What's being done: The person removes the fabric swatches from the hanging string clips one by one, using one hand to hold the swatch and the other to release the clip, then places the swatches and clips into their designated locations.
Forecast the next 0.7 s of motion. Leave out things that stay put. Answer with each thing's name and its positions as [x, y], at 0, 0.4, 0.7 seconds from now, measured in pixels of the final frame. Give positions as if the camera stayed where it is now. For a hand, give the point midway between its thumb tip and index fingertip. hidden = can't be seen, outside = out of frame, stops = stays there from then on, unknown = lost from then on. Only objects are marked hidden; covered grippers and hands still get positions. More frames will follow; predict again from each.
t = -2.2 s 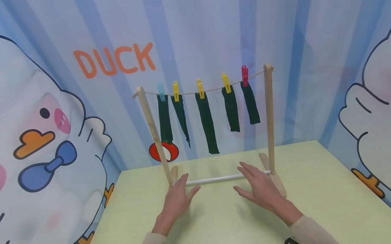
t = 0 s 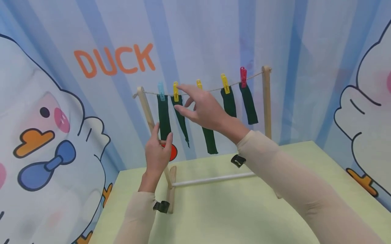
right hand: [178, 100] [167, 95] [164, 92]

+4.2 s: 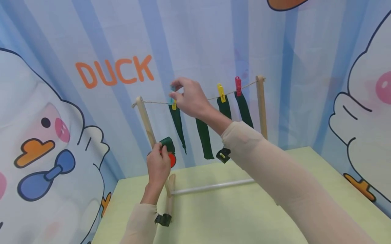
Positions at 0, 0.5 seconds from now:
light blue clothespin: [172, 97] [186, 99]
right hand: [171, 93] [184, 98]

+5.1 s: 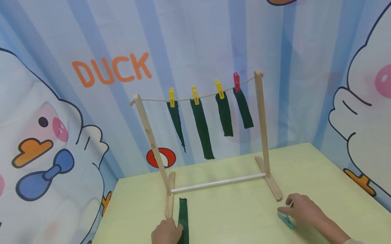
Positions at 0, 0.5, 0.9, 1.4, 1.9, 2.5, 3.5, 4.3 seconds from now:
left hand: [178, 222] [178, 201] [175, 179] [174, 162] [176, 150] [178, 139] [181, 134] [184, 138]
right hand: [274, 201] [261, 185] [242, 165] [218, 147] [200, 130] [182, 110] [172, 98] [169, 96]

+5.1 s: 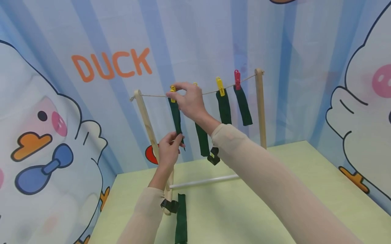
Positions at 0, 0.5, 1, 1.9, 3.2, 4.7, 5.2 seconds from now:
tapered dark green fabric strip: [176, 119] [176, 119] [179, 133] [179, 135] [180, 159] [191, 196] [192, 209]
yellow clothespin: [173, 94] [172, 94] [173, 94] [180, 88] [252, 142] [293, 205] [294, 207]
left hand: [183, 134] [183, 132] [181, 131] [181, 133] [183, 155] [190, 187] [192, 200]
right hand: [170, 93] [170, 93] [171, 93] [179, 87] [245, 138] [279, 194] [279, 195]

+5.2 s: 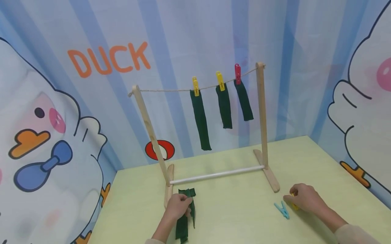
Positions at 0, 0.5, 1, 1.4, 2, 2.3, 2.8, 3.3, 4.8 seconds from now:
tapered dark green fabric strip: [192, 204] [191, 209] [191, 206] [191, 207] [191, 212] stops
left hand: [192, 195] [192, 204] [191, 207] [190, 208] [193, 196] [192, 180] [192, 154] [190, 139] [200, 130]
right hand: [279, 190] [280, 190] [280, 190] [280, 190] [270, 173] [257, 156] [237, 131] [217, 112] [192, 84]

